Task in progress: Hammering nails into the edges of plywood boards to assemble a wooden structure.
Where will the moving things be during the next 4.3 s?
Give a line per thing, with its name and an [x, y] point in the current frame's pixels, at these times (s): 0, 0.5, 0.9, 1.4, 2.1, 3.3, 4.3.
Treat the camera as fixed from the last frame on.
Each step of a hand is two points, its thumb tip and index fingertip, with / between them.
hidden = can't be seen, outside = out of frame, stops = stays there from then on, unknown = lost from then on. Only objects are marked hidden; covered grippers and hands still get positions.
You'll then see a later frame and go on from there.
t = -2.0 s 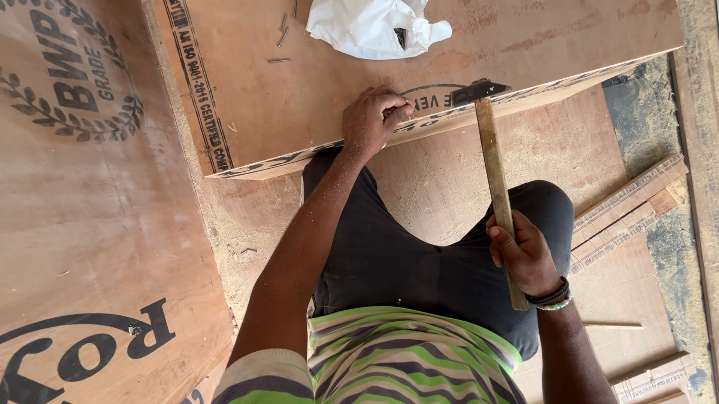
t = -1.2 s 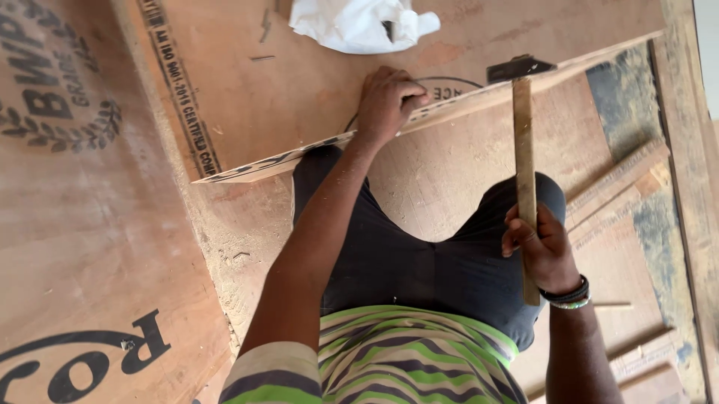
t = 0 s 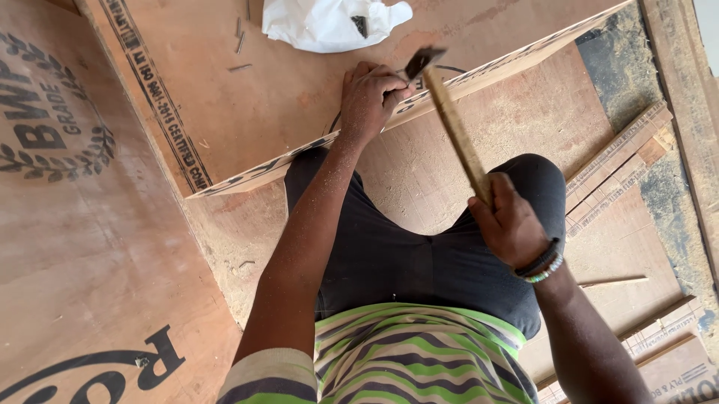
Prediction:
wooden-handled hammer: [461, 140] [474, 109] [477, 126] [473, 148] [463, 134] [471, 153] [443, 149]
small dark nail: [408, 86] [407, 89] [404, 89] [403, 102] [403, 102] [403, 102] hidden
left hand: [412, 91]/[405, 90] [410, 93]/[406, 89] [409, 93]/[402, 92] [407, 111]/[381, 56] [404, 117]/[377, 61] stops
right hand: [472, 202]/[480, 196] [488, 191]/[495, 183] [484, 190]/[488, 184] [484, 207]/[481, 193] [478, 198]/[479, 178] [496, 197]/[489, 182] [456, 198]/[457, 193]

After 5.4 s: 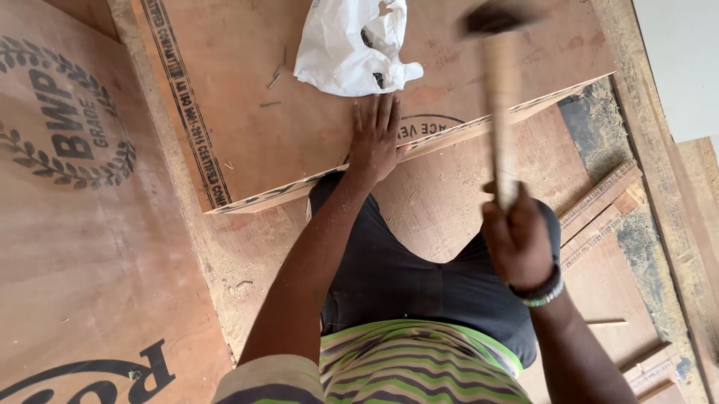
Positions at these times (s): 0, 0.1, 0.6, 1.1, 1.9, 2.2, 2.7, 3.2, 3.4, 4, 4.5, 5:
wooden-handled hammer: [502, 135] [561, 159] [566, 188] [492, 177] [494, 196] [482, 215] [490, 214] [523, 215] [582, 215] [589, 166] [539, 167] [581, 264]
left hand: [410, 147]/[395, 97] [410, 148]/[396, 97] [413, 146]/[397, 95] [414, 145]/[398, 93] [413, 141]/[406, 100] [355, 34]/[352, 32] [356, 27]/[347, 25] [477, 92]/[474, 85] [464, 114]/[467, 108] [479, 126]/[477, 117] [476, 132]/[474, 120] [466, 102]/[457, 109]
right hand: [485, 205]/[484, 193] [495, 218]/[492, 208] [484, 230]/[482, 224] [471, 225]/[473, 215] [482, 225]/[476, 226] [472, 238]/[465, 235] [477, 239]/[471, 235] [505, 235]/[499, 231] [559, 223]/[556, 219] [577, 162]/[570, 157] [529, 163]/[520, 159] [558, 269]/[553, 270]

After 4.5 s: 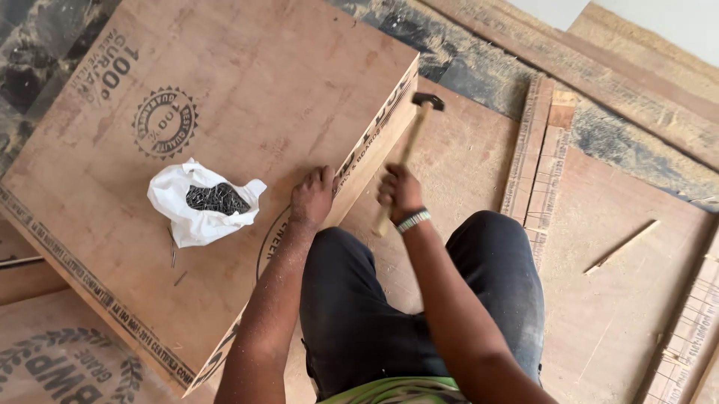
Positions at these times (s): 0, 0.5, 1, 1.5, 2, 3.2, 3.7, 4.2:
wooden-handled hammer: [406, 158] [488, 210] [511, 210] [486, 200] [444, 190] [392, 159] [383, 142] [425, 153]
small dark nail: hidden hidden [329, 130] [332, 125] [342, 124] [346, 122] [344, 121] hidden
left hand: [337, 178]/[325, 174] [321, 160]/[322, 168] [339, 134]/[326, 120] [340, 121]/[340, 120] [353, 125]/[349, 127] [358, 126]/[350, 130] [355, 124]/[350, 125] [355, 126]/[352, 121]
right hand: [395, 163]/[387, 165] [476, 227]/[472, 231] [498, 233]/[491, 232] [478, 230]/[473, 229] [444, 221]/[441, 221] [405, 195]/[407, 193] [398, 185]/[400, 178] [419, 183]/[415, 181]

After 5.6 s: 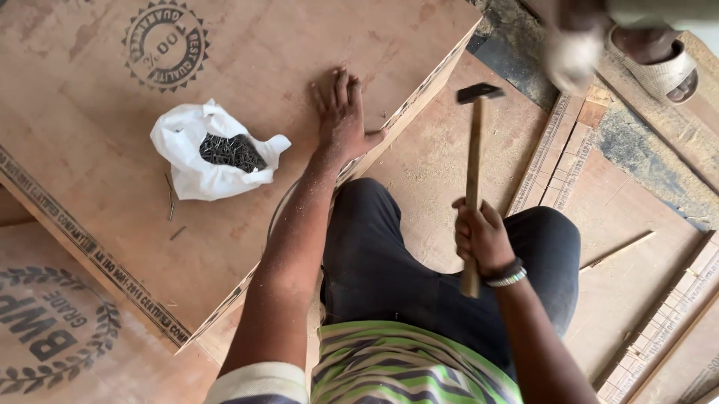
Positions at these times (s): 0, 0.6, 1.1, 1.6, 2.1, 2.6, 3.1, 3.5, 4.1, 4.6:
wooden-handled hammer: [474, 180] [460, 148] [444, 158] [452, 167] [444, 163] [450, 137] [474, 135] [462, 172] [539, 135] [538, 164]
left hand: [383, 132]/[351, 76] [387, 135]/[356, 79] [387, 135]/[360, 78] [387, 135]/[361, 78] [388, 136]/[363, 76] [392, 131]/[364, 70] [392, 132]/[365, 72] [394, 133]/[367, 72] [383, 143]/[367, 70] [387, 139]/[371, 68]
right hand: [466, 205]/[459, 205] [462, 206]/[462, 192] [465, 199]/[461, 192] [464, 206]/[464, 199] [457, 200]/[461, 202] [454, 189]/[459, 191] [470, 187]/[469, 184] [455, 209]/[459, 208] [506, 182]/[499, 178] [510, 196]/[504, 196]

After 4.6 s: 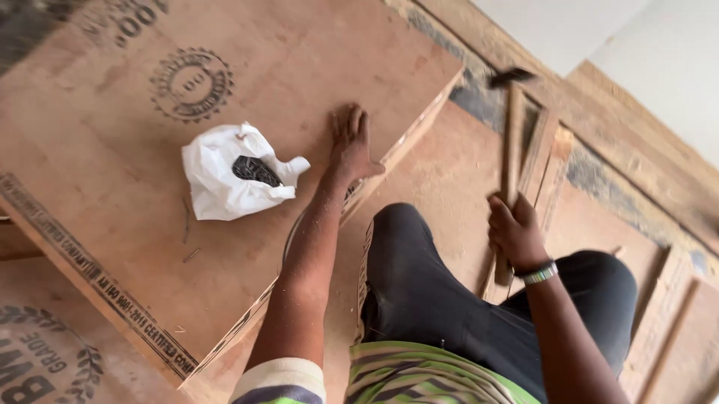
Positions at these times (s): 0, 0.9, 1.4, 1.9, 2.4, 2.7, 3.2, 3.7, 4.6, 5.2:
wooden-handled hammer: [510, 168] [516, 232] [521, 233] [500, 200] [514, 174] [435, 161] [440, 151] [513, 230] [478, 231] [468, 131]
small dark nail: hidden hidden hidden hidden hidden hidden hidden [422, 61] [425, 80] [425, 79]
left hand: [377, 166]/[359, 107] [228, 169]/[229, 164] [244, 172]/[229, 172] [317, 170]/[314, 167] [416, 50]/[414, 48] [425, 37]/[420, 40] [424, 28]/[420, 31] [412, 66]/[411, 65] [418, 86]/[416, 86] [420, 85]/[416, 84]
right hand: [492, 197]/[487, 200] [511, 242]/[503, 243] [516, 239]/[505, 242] [495, 209]/[478, 214] [488, 175]/[471, 174] [432, 168]/[420, 172] [435, 158]/[425, 163] [506, 231]/[494, 235] [474, 242]/[465, 246] [473, 163]/[474, 163]

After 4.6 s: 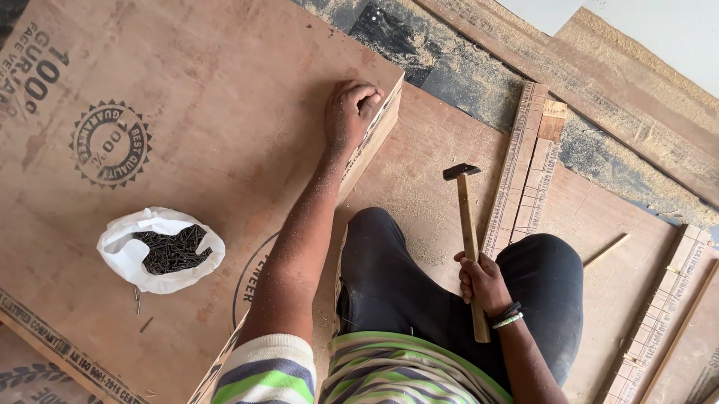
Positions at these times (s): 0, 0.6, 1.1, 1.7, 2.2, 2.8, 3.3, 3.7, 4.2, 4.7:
wooden-handled hammer: [471, 245] [435, 154] [431, 132] [465, 170] [400, 149] [404, 171] [405, 173] [450, 141] [483, 95] [463, 91]
left hand: [378, 95]/[376, 94] [381, 94]/[377, 91] [380, 96]/[375, 92] [376, 126]/[339, 64] [374, 125]/[335, 64] [368, 143]/[340, 65] [370, 138]/[340, 61] [384, 134]/[352, 65] [389, 135]/[357, 62] [390, 135]/[360, 64]
right hand: [465, 259]/[457, 261] [441, 196]/[446, 191] [440, 184]/[443, 181] [459, 188]/[445, 189] [393, 163]/[381, 168] [395, 176]/[384, 182] [398, 183]/[389, 190] [451, 196]/[450, 196] [479, 168]/[480, 168] [472, 164]/[478, 166]

